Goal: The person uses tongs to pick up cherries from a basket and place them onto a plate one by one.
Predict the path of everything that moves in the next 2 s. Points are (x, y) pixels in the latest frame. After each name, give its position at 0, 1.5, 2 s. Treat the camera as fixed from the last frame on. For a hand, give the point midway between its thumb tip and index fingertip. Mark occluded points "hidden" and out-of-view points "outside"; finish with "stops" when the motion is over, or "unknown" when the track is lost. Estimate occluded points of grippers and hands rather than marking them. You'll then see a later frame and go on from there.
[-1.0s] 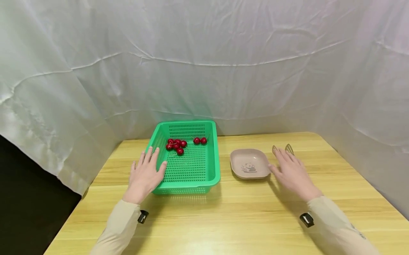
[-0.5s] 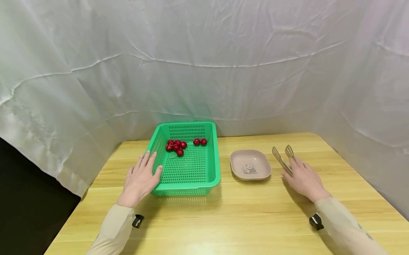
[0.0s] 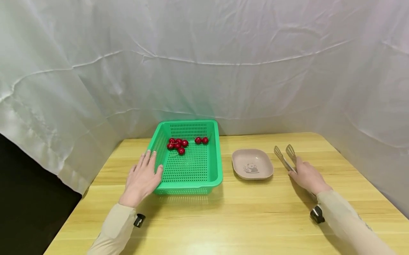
metal tongs: (293, 167) (223, 137) (208, 141)
right hand: (293, 168) (229, 137) (212, 141)

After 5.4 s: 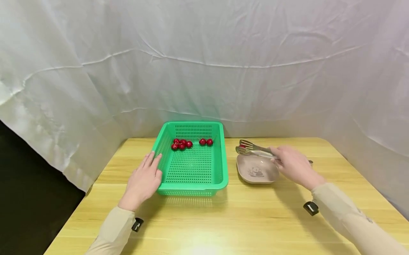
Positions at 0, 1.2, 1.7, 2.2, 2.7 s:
metal tongs: (270, 154) (265, 151) (244, 141) (229, 138) (224, 136)
red cherry: (243, 147) (242, 161) stops
right hand: (271, 155) (266, 152) (245, 141) (230, 137) (228, 137)

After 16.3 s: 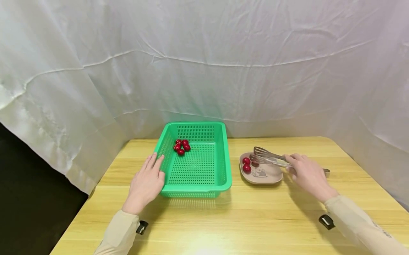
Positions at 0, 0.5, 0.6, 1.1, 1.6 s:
metal tongs: (287, 163) (275, 149) (271, 145) (234, 141) (213, 142)
right hand: (286, 162) (274, 148) (270, 145) (234, 141) (213, 142)

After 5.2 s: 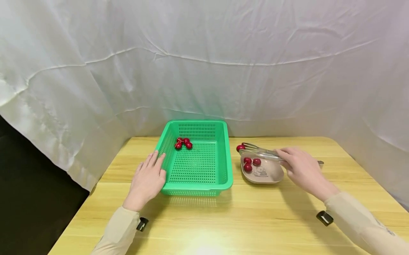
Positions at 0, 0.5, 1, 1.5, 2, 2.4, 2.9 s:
metal tongs: (279, 156) (291, 168) (291, 168) (264, 149) (239, 141) (224, 139) (213, 137)
red cherry: (240, 148) (253, 160) (257, 168) (257, 168) (257, 168) (257, 168) hidden
right hand: (278, 156) (291, 168) (288, 167) (263, 149) (239, 141) (225, 138) (213, 137)

